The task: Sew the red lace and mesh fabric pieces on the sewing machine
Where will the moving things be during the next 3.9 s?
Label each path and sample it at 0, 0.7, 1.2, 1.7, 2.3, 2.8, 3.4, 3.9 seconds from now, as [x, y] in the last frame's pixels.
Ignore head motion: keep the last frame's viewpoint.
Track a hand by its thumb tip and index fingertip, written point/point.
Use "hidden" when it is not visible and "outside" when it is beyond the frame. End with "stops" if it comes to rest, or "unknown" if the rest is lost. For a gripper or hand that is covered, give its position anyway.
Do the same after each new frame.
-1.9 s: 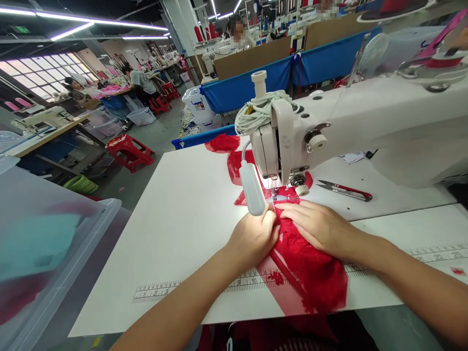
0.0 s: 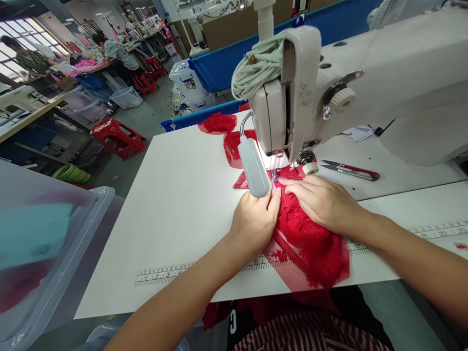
red lace and mesh fabric piece: [307, 239] [305, 236] [306, 234] [308, 234] [305, 234] [305, 228] stops
left hand: [270, 202]/[278, 189] [270, 200]/[280, 188] [293, 222]/[279, 188] [295, 225]/[284, 194] [298, 236]/[282, 195] [293, 225]/[278, 188] [291, 220]/[281, 195] [297, 233]/[282, 195]
right hand: [303, 195]/[285, 193] [302, 193]/[283, 187] [298, 194]/[283, 190] [310, 202]/[293, 203] [311, 197]/[294, 201] [305, 191]/[288, 192] [308, 197]/[288, 200] [307, 196]/[290, 200]

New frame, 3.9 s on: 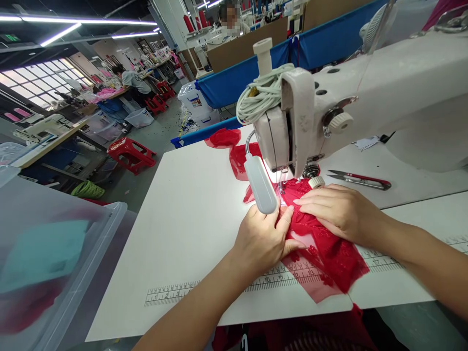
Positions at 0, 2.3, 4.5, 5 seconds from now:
red lace and mesh fabric piece: [317, 243] [307, 227] [312, 191] [317, 188]
red mesh fabric piece: hidden outside [340, 301] [340, 301]
left hand: [309, 248]/[291, 208] [293, 233]/[283, 204] [286, 207]/[282, 209] [293, 211]/[285, 205]
right hand: [316, 208]/[299, 212] outside [337, 191]/[325, 189] [334, 181]/[328, 180]

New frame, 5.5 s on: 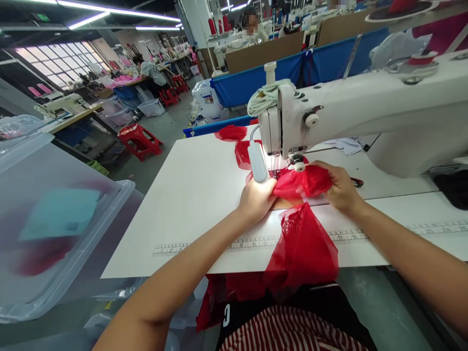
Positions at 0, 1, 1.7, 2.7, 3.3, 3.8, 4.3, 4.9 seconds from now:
red lace and mesh fabric piece: [300, 183] [291, 207] [290, 206] [289, 204] [290, 203] [290, 204] [290, 204] [289, 199]
left hand: [272, 188]/[271, 195] [264, 198]/[277, 190] [266, 196]/[275, 190] [275, 209]/[276, 188] [296, 228]/[278, 194] [294, 221]/[277, 190] [294, 222]/[278, 190] [291, 215]/[275, 185]
right hand: [308, 179]/[305, 179] [297, 192]/[288, 196] [300, 193]/[286, 193] [300, 190]/[286, 191] [298, 188]/[295, 198] [297, 190]/[295, 199] [298, 189]/[294, 198] [296, 185]/[292, 195]

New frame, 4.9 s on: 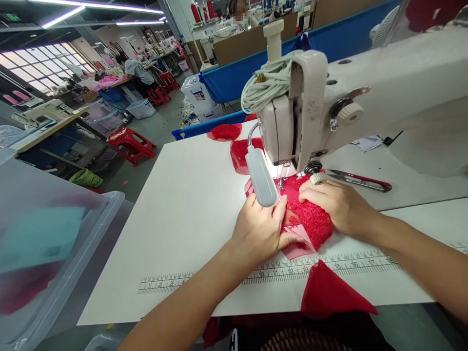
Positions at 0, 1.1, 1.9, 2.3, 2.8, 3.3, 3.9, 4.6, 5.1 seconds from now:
red lace and mesh fabric piece: [303, 214] [301, 197] [302, 192] [306, 193] [305, 204] [304, 211] [303, 209] [300, 206] [297, 200]
left hand: [309, 239]/[284, 197] [279, 209]/[281, 210] [274, 196]/[276, 201] [284, 202]/[279, 204] [281, 202]/[280, 210] [290, 227]/[290, 211] [329, 268]/[292, 209] [323, 261]/[285, 208] [331, 276]/[291, 209]
right hand: [311, 197]/[306, 208] [313, 199]/[316, 213] [317, 195]/[306, 196] [323, 189]/[305, 181] [325, 200]/[308, 198] [333, 209]/[322, 216] [333, 209]/[320, 214] [330, 202]/[310, 202] [328, 198]/[309, 198]

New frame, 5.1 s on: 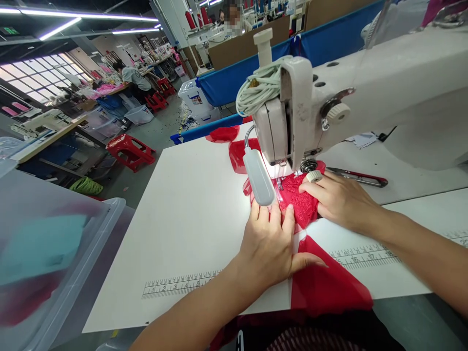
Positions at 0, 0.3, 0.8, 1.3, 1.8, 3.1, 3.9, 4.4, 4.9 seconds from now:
red lace and mesh fabric piece: [296, 199] [296, 198] [293, 195] [291, 189] [291, 190] [290, 188] [284, 183] [279, 181] [276, 182]
red mesh fabric piece: [325, 283] [325, 283] [325, 283] [325, 283] [325, 283] [316, 271] [307, 264] [305, 264] [301, 267]
left hand: [332, 271]/[290, 207] [326, 261]/[288, 204] [282, 213]/[280, 219] [281, 209]/[285, 208] [281, 206]/[281, 216] [317, 238]/[286, 199] [315, 235]/[285, 204] [314, 237]/[286, 203] [315, 232]/[284, 199]
right hand: [326, 195]/[308, 196] [323, 191]/[304, 191] [310, 206]/[292, 203] [305, 203]/[296, 208] [317, 201]/[301, 207] [317, 188]/[304, 194] [305, 199]/[290, 198] [305, 197]/[288, 195] [305, 197]/[289, 194]

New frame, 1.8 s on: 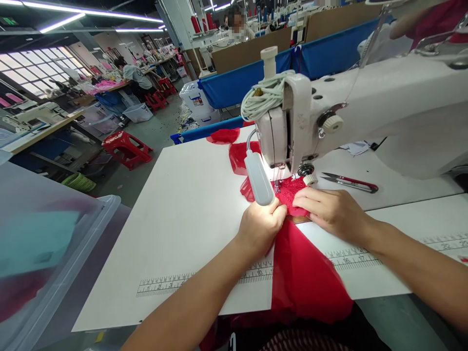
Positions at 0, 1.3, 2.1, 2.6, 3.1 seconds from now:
red lace and mesh fabric piece: [288, 193] [287, 190] [282, 186] [277, 183] [274, 185]
red mesh fabric piece: [306, 273] [309, 270] [303, 266] [300, 266] [296, 266]
left hand: [277, 207]/[277, 218] [311, 239]/[283, 201] [309, 236]/[282, 206] [308, 238]/[282, 205] [310, 233]/[281, 201]
right hand: [312, 204]/[297, 209] [312, 192]/[300, 197] [301, 202]/[286, 200] [301, 200]/[285, 198] [301, 200]/[286, 196]

